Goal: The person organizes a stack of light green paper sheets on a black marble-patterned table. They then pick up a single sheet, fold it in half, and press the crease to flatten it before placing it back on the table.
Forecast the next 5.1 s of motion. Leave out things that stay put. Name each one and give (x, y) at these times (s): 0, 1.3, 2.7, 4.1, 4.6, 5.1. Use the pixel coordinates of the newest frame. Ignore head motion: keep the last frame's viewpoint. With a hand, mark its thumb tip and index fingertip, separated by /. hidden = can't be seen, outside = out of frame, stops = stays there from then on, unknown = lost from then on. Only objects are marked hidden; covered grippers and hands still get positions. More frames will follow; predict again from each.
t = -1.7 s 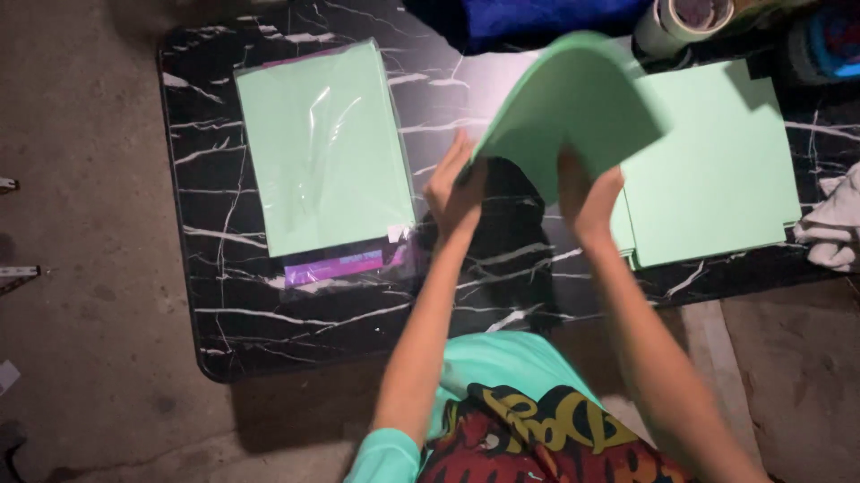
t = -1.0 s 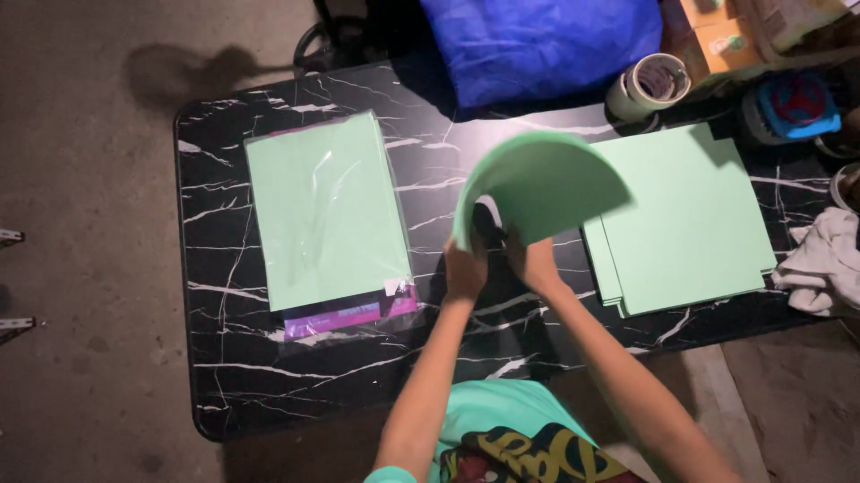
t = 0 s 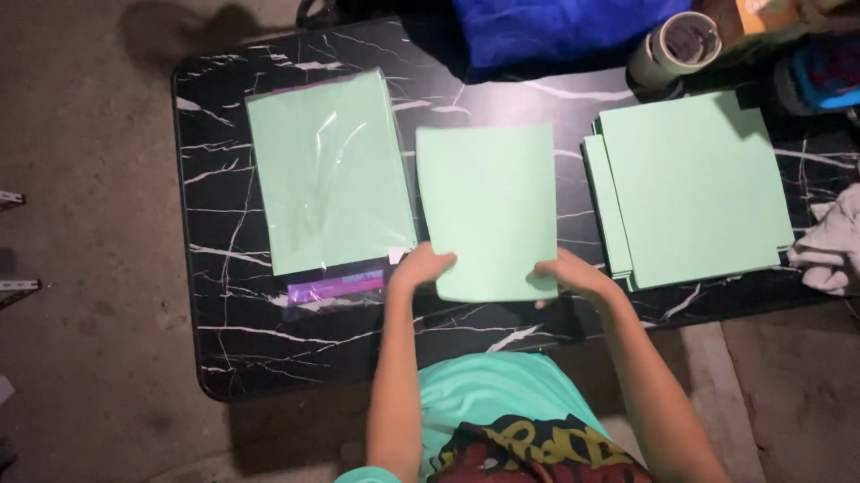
stack of light green paper sheets: (486, 212) (495, 237) (534, 203) (510, 266) (502, 265) (487, 258)
left hand: (449, 255)/(441, 262) (459, 212)/(413, 202) (436, 169)/(434, 159) (441, 242)/(436, 233) (426, 262)/(413, 236) (442, 207)/(431, 193)
right hand: (536, 270)/(530, 258) (551, 212)/(573, 212) (652, 188)/(609, 187) (515, 202)/(512, 187) (503, 216)/(510, 208) (495, 215)/(497, 211)

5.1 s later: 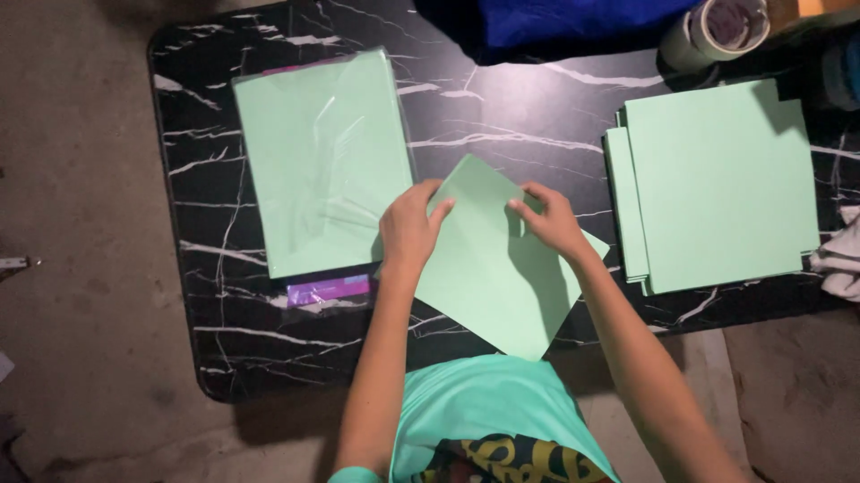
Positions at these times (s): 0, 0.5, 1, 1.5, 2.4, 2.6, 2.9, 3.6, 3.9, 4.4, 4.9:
left hand: (453, 203)/(441, 184) (452, 207)/(438, 172) (456, 212)/(457, 188) (452, 213)/(445, 195) (458, 232)/(460, 222) (461, 233)/(460, 215) (455, 229)/(457, 214) (448, 232)/(458, 222) (444, 231)/(452, 218) (440, 229)/(447, 218) (447, 235)/(454, 221)
right hand: (511, 205)/(513, 197) (507, 189)/(504, 178) (491, 191)/(501, 185) (492, 209)/(499, 202) (481, 197)/(484, 173) (485, 195)/(492, 185) (501, 198)/(491, 180) (488, 190)/(491, 168) (489, 191)/(494, 185) (502, 233)/(502, 228) (489, 192)/(493, 185)

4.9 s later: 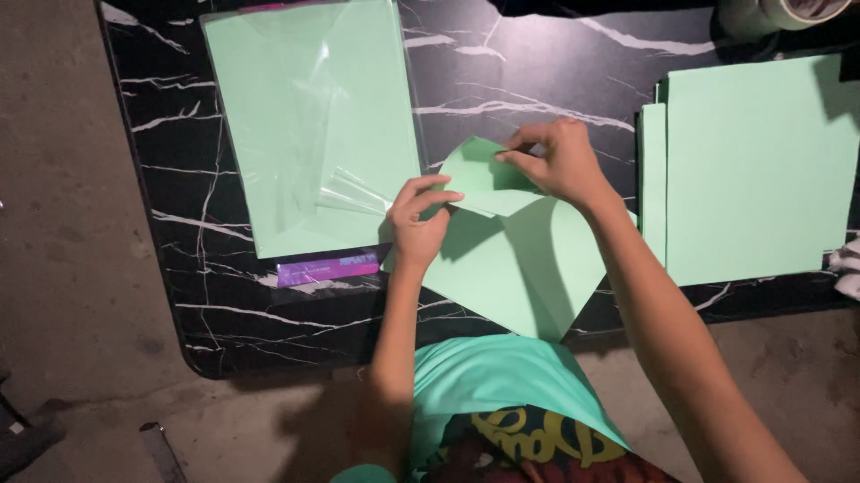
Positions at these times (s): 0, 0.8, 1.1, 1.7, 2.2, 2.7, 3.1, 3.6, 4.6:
left hand: (448, 206)/(458, 194) (447, 206)/(459, 191) (450, 204)/(460, 190) (446, 198)/(444, 185) (446, 203)/(458, 188) (450, 201)/(459, 192) (446, 200)/(442, 201) (449, 197)/(451, 186) (458, 203)/(457, 191)
right hand: (501, 159)/(506, 150) (494, 157)/(497, 124) (494, 166)/(507, 155) (518, 181)/(509, 181) (489, 161)/(503, 154) (507, 197)/(503, 182) (488, 149)/(491, 121) (502, 161)/(506, 152) (481, 161)/(498, 147)

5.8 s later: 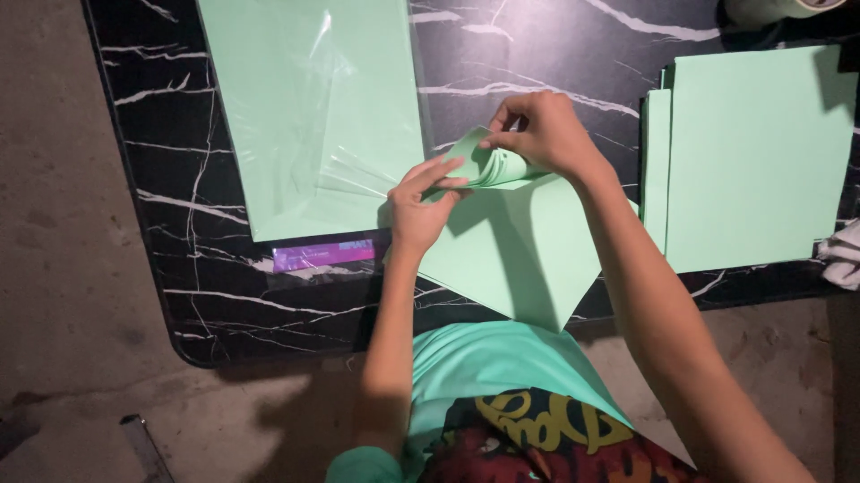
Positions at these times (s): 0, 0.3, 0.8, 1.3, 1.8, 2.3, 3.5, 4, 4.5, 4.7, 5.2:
left hand: (459, 192)/(458, 165) (464, 193)/(467, 180) (459, 193)/(465, 179) (463, 193)/(467, 184) (455, 186)/(460, 172) (459, 185)/(461, 174) stops
right hand: (487, 149)/(498, 134) (502, 154)/(504, 148) (509, 166)/(514, 156) (486, 148)/(489, 127) (501, 147)/(505, 136) (510, 154)/(513, 148) (493, 141)/(498, 137) (494, 169)/(494, 158) (494, 158)/(497, 136) (499, 147)/(502, 138) (504, 146)/(500, 123)

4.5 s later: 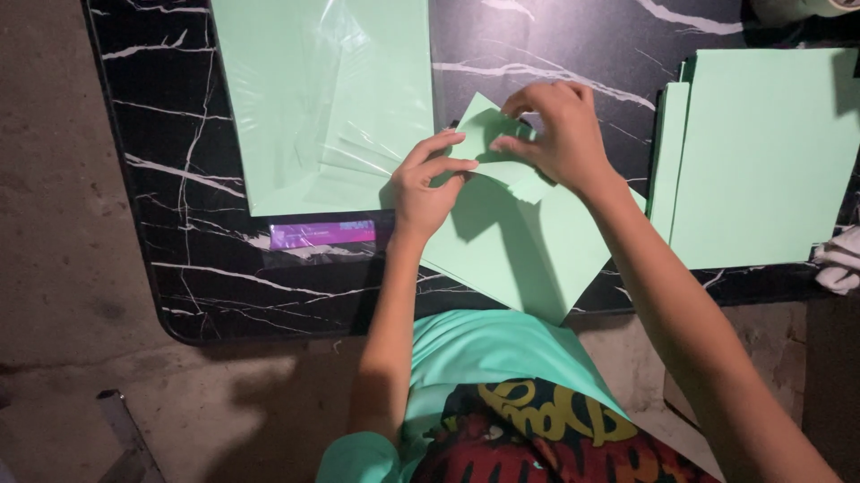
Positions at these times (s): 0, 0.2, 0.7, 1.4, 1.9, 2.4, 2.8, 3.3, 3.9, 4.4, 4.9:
right hand: (503, 141)/(508, 117) (509, 130)/(513, 121) (516, 128)/(514, 104) (523, 159)/(532, 133) (497, 126)/(506, 118) (525, 161)/(530, 151) (499, 128)/(500, 96) (518, 135)/(514, 124) (527, 153)/(528, 138) (520, 149)/(533, 141) (525, 129)/(528, 132)

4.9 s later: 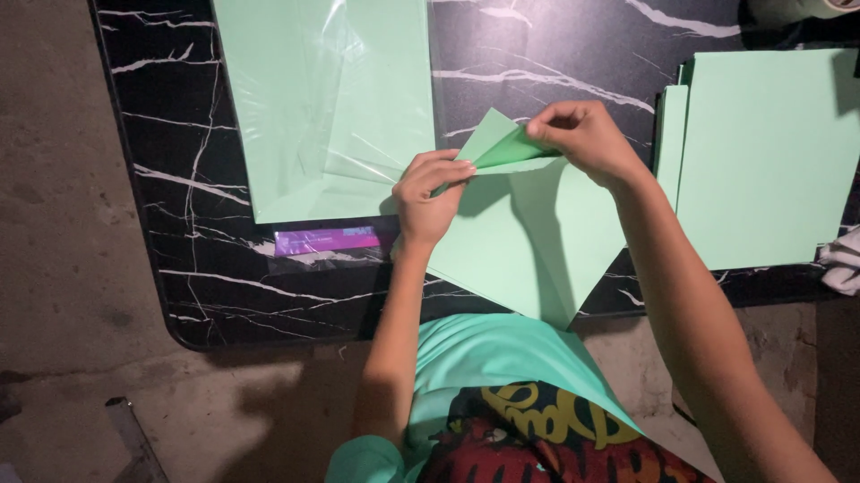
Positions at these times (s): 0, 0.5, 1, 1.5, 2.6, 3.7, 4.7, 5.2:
left hand: (468, 176)/(471, 168) (470, 180)/(472, 164) (463, 178)/(469, 171) (468, 179)/(469, 170) (468, 180)/(472, 171) (475, 179)/(474, 167) (460, 178)/(471, 163) (458, 177)/(467, 141)
right hand: (528, 133)/(530, 135) (523, 140)/(526, 119) (511, 123)/(508, 105) (514, 145)/(508, 132) (507, 161)/(514, 139) (512, 138)/(515, 132) (517, 150)/(518, 139) (514, 161)/(512, 150)

